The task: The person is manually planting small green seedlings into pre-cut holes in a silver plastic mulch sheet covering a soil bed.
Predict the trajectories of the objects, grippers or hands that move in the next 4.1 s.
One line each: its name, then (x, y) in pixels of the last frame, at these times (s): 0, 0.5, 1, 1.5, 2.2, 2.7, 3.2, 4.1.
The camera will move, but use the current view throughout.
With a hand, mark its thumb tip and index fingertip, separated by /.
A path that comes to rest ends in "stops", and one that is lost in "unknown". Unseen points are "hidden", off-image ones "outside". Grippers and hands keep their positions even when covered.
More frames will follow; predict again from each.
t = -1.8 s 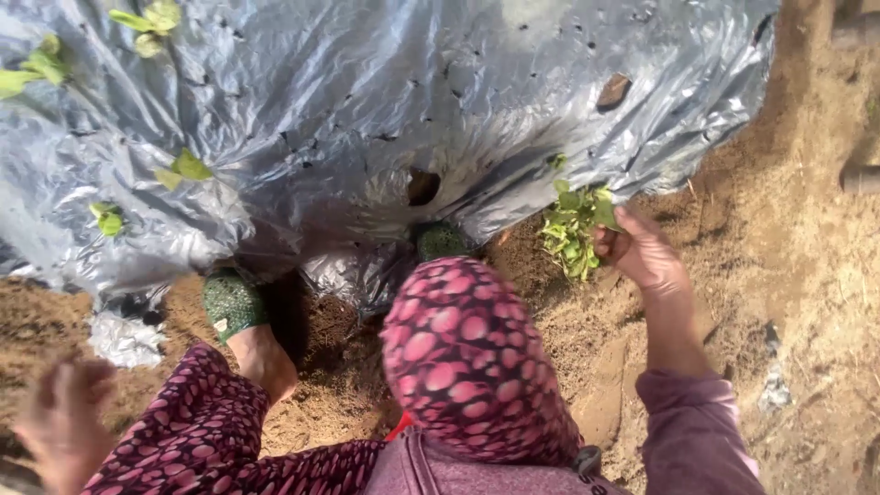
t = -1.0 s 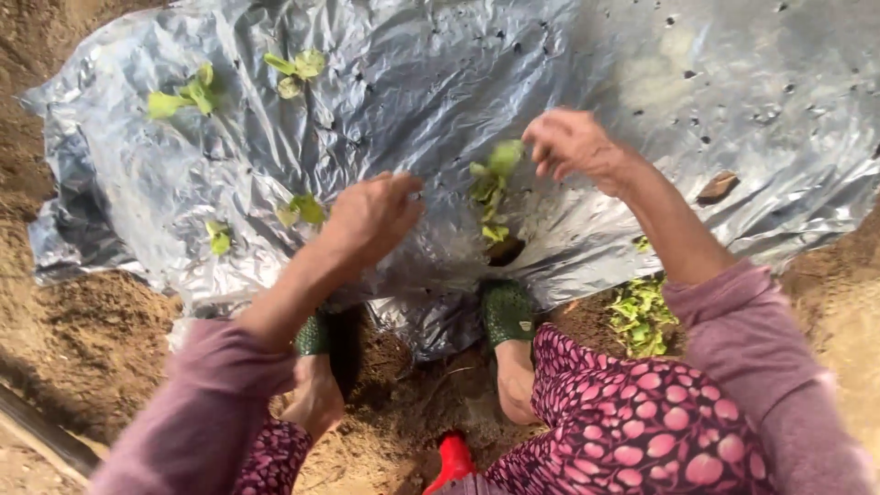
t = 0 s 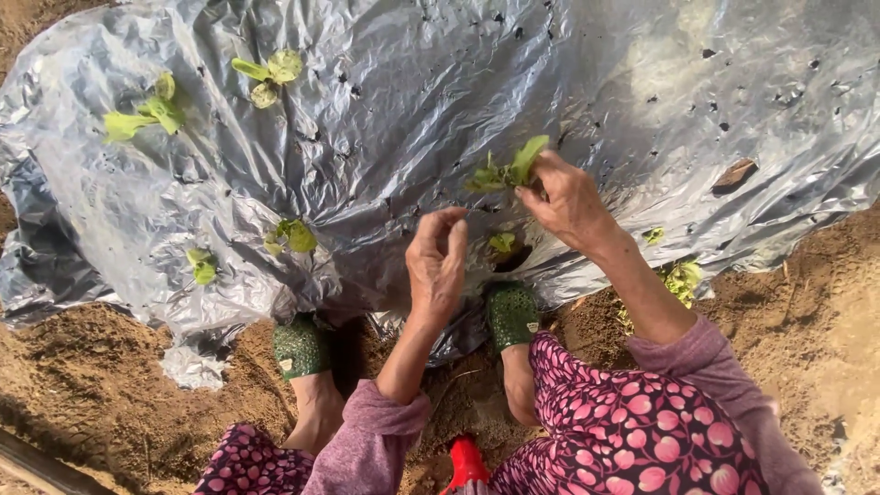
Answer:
large long-leaved green seedling: (513, 168) (482, 189) (480, 184) (504, 152) (513, 146) stops
thin wilted seedling: hidden hidden hidden (493, 195) (462, 191) (454, 216) (484, 198) hidden
left hand: (461, 223)/(464, 212) (488, 218)/(490, 221) (492, 209)/(489, 206) (490, 218)/(490, 224) (463, 228)/(466, 232) (440, 234)/(443, 245) (399, 223)/(411, 228) (493, 237)/(500, 233)
right hand: (520, 187)/(522, 183) (498, 207)/(504, 199) (504, 197)/(505, 192) (525, 174)/(528, 167) (476, 213)/(470, 199) (448, 234)/(446, 224) (474, 220)/(470, 209) (649, 261)/(654, 273)

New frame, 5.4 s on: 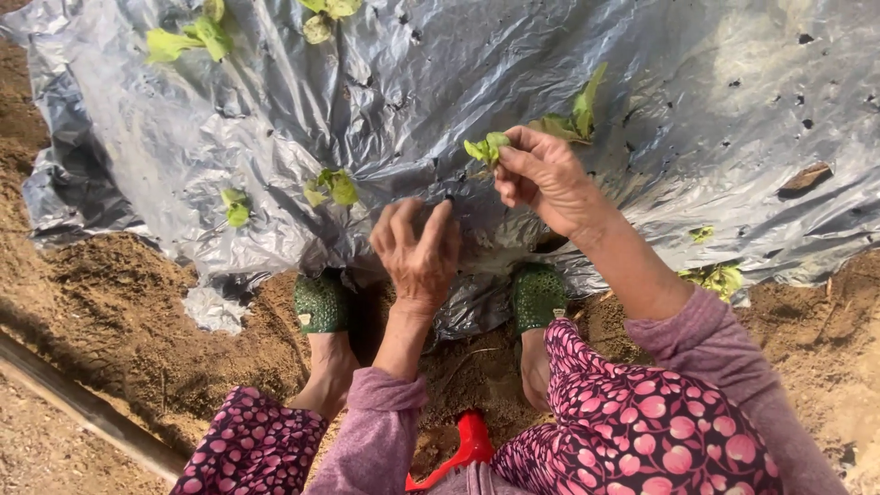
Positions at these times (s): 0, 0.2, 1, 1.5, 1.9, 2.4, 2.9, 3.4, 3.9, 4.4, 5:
left hand: (450, 221)/(446, 207) (465, 220)/(460, 196) (460, 216)/(453, 193) (462, 218)/(453, 204) (455, 219)/(444, 199) (473, 203)/(459, 176) (474, 201)/(460, 176) (478, 191)/(459, 172) (479, 188)/(460, 176) stops
right hand: (504, 151)/(502, 152) (491, 149)/(489, 149) (486, 150)/(486, 149) (485, 155)/(484, 154) (486, 153)/(484, 153) (496, 146)/(494, 146) stops

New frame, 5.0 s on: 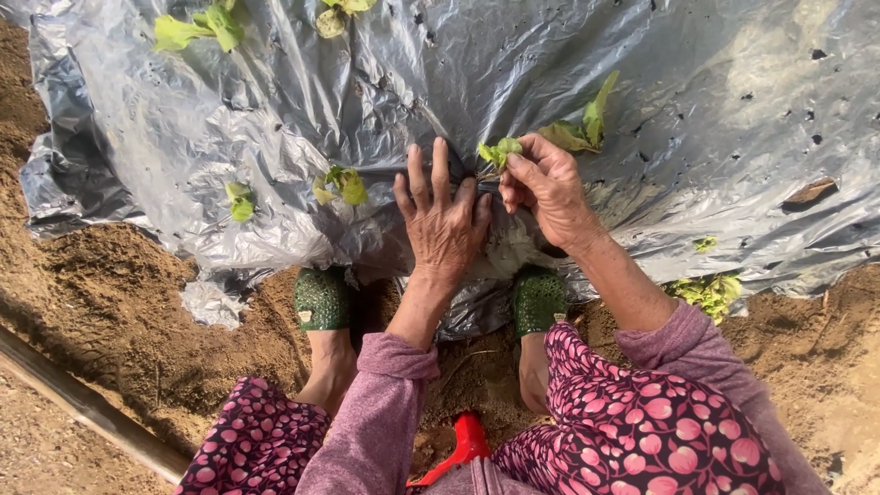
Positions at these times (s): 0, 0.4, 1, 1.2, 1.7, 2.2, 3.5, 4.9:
small bright green seedling: (499, 151) (498, 152) (505, 147) (514, 139) (514, 136) (481, 162) (474, 177) (476, 187)
left hand: (489, 192)/(469, 182) (484, 192)/(469, 181) (476, 183)/(473, 181) (478, 182)/(474, 176) (482, 190)/(465, 168) (483, 200)/(457, 165) (466, 178)/(459, 176) (466, 193)/(460, 181)
right hand: (511, 155)/(509, 156) (509, 156)/(507, 156) (517, 152)/(514, 151) (525, 145)/(523, 144) (524, 143)/(521, 143) (488, 163)/(487, 166) (486, 178)/(471, 158) (496, 178)/(494, 175)

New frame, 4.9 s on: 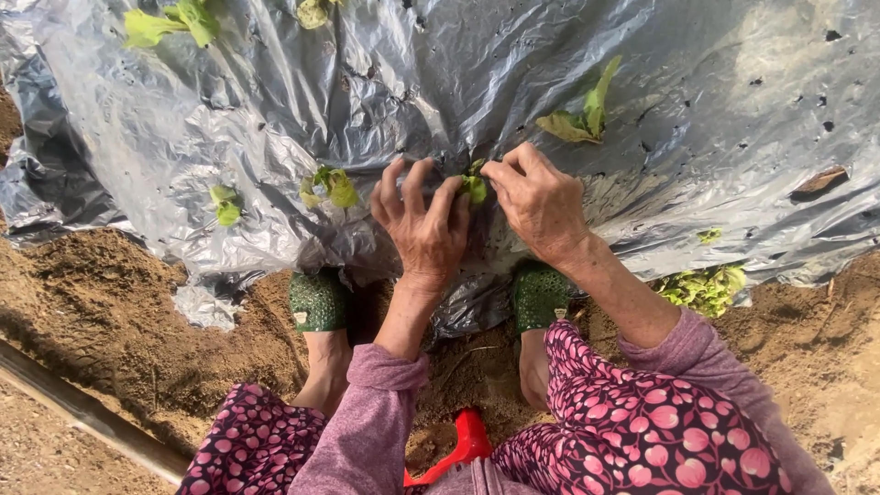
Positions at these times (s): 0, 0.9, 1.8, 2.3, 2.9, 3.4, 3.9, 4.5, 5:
left hand: (463, 192)/(456, 180) (453, 213)/(447, 185) (461, 214)/(462, 188) (485, 233)/(481, 201) (486, 233)/(483, 202) (485, 232)/(460, 189) (455, 205)/(442, 165) (460, 199)/(447, 157) (480, 192)/(461, 171)
right hand: (494, 175)/(492, 172) (468, 193)/(480, 169) (485, 182)/(487, 169) (477, 182)/(472, 160) (467, 175)/(470, 174) (470, 173)/(473, 173) (472, 172)/(469, 171) (473, 178)/(469, 167) (488, 156)/(470, 156)

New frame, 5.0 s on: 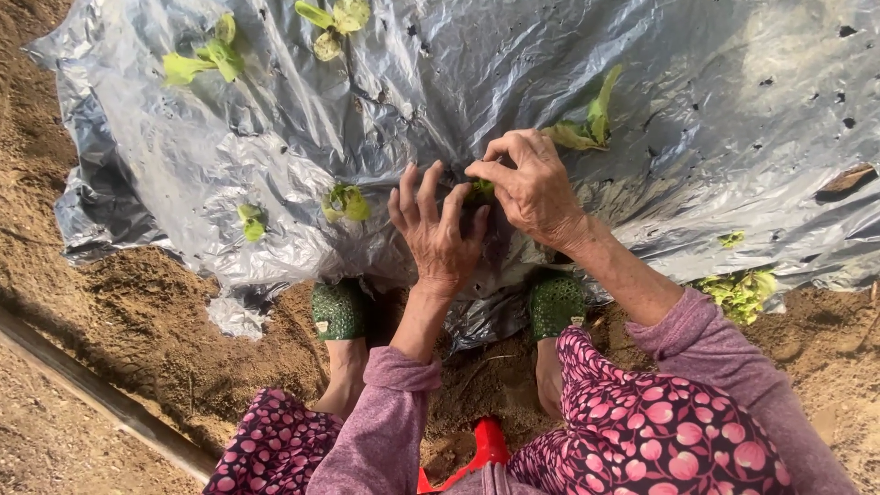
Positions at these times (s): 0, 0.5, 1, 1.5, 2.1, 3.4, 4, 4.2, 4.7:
left hand: (485, 202)/(466, 184) (491, 204)/(469, 180) (489, 193)/(481, 185) (487, 188)/(484, 185) (482, 184)/(480, 185) (462, 225)/(453, 197) (467, 220)/(459, 187) (469, 219)/(460, 185) (476, 213)/(465, 177)
right hand: (490, 168)/(473, 169) (517, 157)/(494, 152) (518, 164)/(502, 161) (513, 165)/(498, 162) (507, 177)/(494, 173) (498, 197)/(507, 192) (499, 197)/(507, 189) (499, 196)/(507, 188) (503, 188)/(509, 186)

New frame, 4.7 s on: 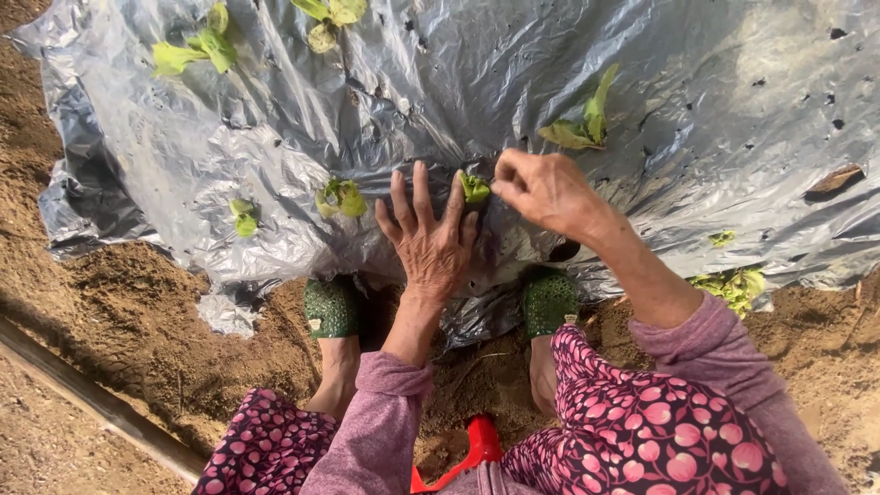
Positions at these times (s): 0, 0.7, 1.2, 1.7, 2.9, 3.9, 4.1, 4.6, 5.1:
left hand: (473, 208)/(462, 172) (470, 211)/(462, 180) (473, 227)/(469, 200) (476, 224)/(475, 197) (474, 223)/(480, 195) (481, 228)/(483, 198) stops
right hand: (500, 183)/(506, 182) (478, 165)/(501, 154) (477, 165)/(500, 156) (477, 168)/(500, 156) (484, 173)/(500, 154) (492, 186)/(496, 161) (495, 181)/(498, 161) stops

